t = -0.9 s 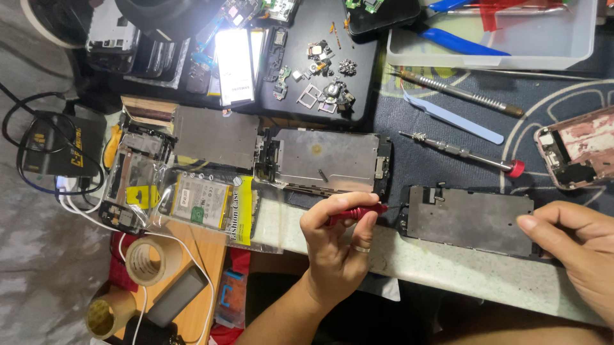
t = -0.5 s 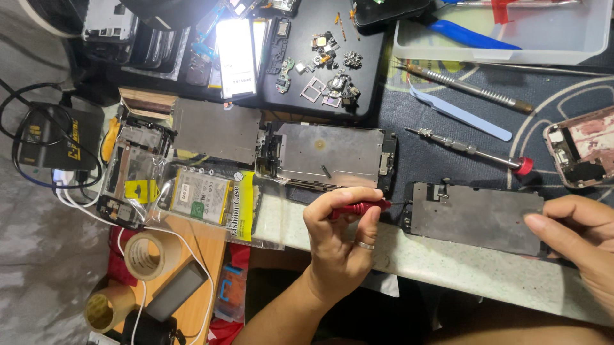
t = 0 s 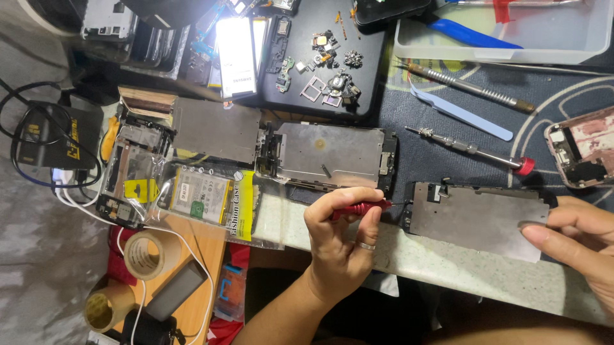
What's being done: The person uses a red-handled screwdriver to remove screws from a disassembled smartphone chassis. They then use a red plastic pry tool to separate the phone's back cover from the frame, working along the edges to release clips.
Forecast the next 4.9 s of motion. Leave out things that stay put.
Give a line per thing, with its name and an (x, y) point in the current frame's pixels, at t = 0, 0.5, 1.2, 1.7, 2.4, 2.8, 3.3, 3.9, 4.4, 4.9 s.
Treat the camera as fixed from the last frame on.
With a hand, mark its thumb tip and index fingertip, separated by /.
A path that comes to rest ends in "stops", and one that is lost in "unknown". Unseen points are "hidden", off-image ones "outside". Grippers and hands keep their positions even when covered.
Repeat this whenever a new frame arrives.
silver screwdriver with red cap: (470, 149) (470, 149) (470, 149) (470, 149) (470, 149) (470, 149) (470, 149) (465, 157) (460, 164) (457, 166)
right hand: (534, 237)/(531, 233) (540, 231)/(531, 237) (525, 242)/(539, 252) (532, 231)/(521, 224) (538, 236)/(541, 252) (541, 229)/(532, 235) (511, 249)/(526, 213) (502, 266)/(493, 222) (493, 264)/(492, 223) (493, 262)/(493, 227)

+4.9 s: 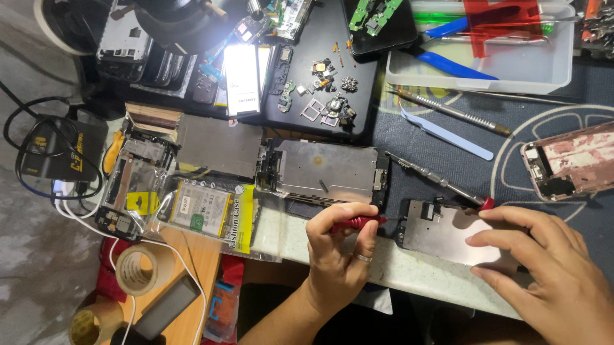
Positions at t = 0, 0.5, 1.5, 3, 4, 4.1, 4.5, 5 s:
red-handled screwdriver: (361, 222) (361, 222) (361, 224) (362, 223) (363, 222) (361, 224) (382, 226) (387, 227)
thin grey metal shield plate: (466, 236) (466, 240) (467, 241) (467, 236) (466, 234) (466, 236) (457, 238) (409, 223)
silver screwdriver with red cap: (441, 182) (442, 182) (420, 188) (416, 188) (416, 188) (416, 188) (416, 188) (440, 201)
left hand: (373, 227)/(349, 210) (374, 227)/(350, 212) (374, 228)/(350, 212) (375, 227)/(350, 211) (376, 226)/(351, 211) (372, 229)/(349, 213) (404, 261)/(401, 234) (410, 243)/(409, 223)
right hand: (478, 273)/(477, 240) (478, 274)/(483, 238) (479, 278)/(484, 248) (483, 268)/(483, 234) (482, 265)/(484, 224) (481, 267)/(485, 222) (466, 277)/(493, 213) (480, 242)/(498, 200)

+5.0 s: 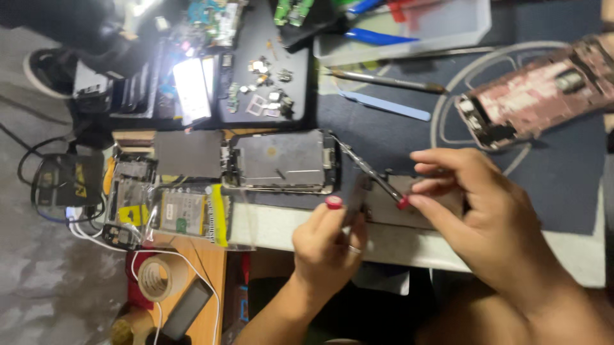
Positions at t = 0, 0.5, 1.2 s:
red-handled screwdriver: (334, 204) (330, 209) (325, 216)
thin grey metal shield plate: (356, 199) (340, 201) (343, 208)
silver screwdriver with red cap: (370, 173) (381, 180) (368, 120)
left hand: (358, 217)/(351, 198) (350, 214)/(352, 206) (350, 227)/(344, 220)
right hand: (415, 206)/(420, 164) (400, 198)/(399, 184) (402, 129)/(406, 114)

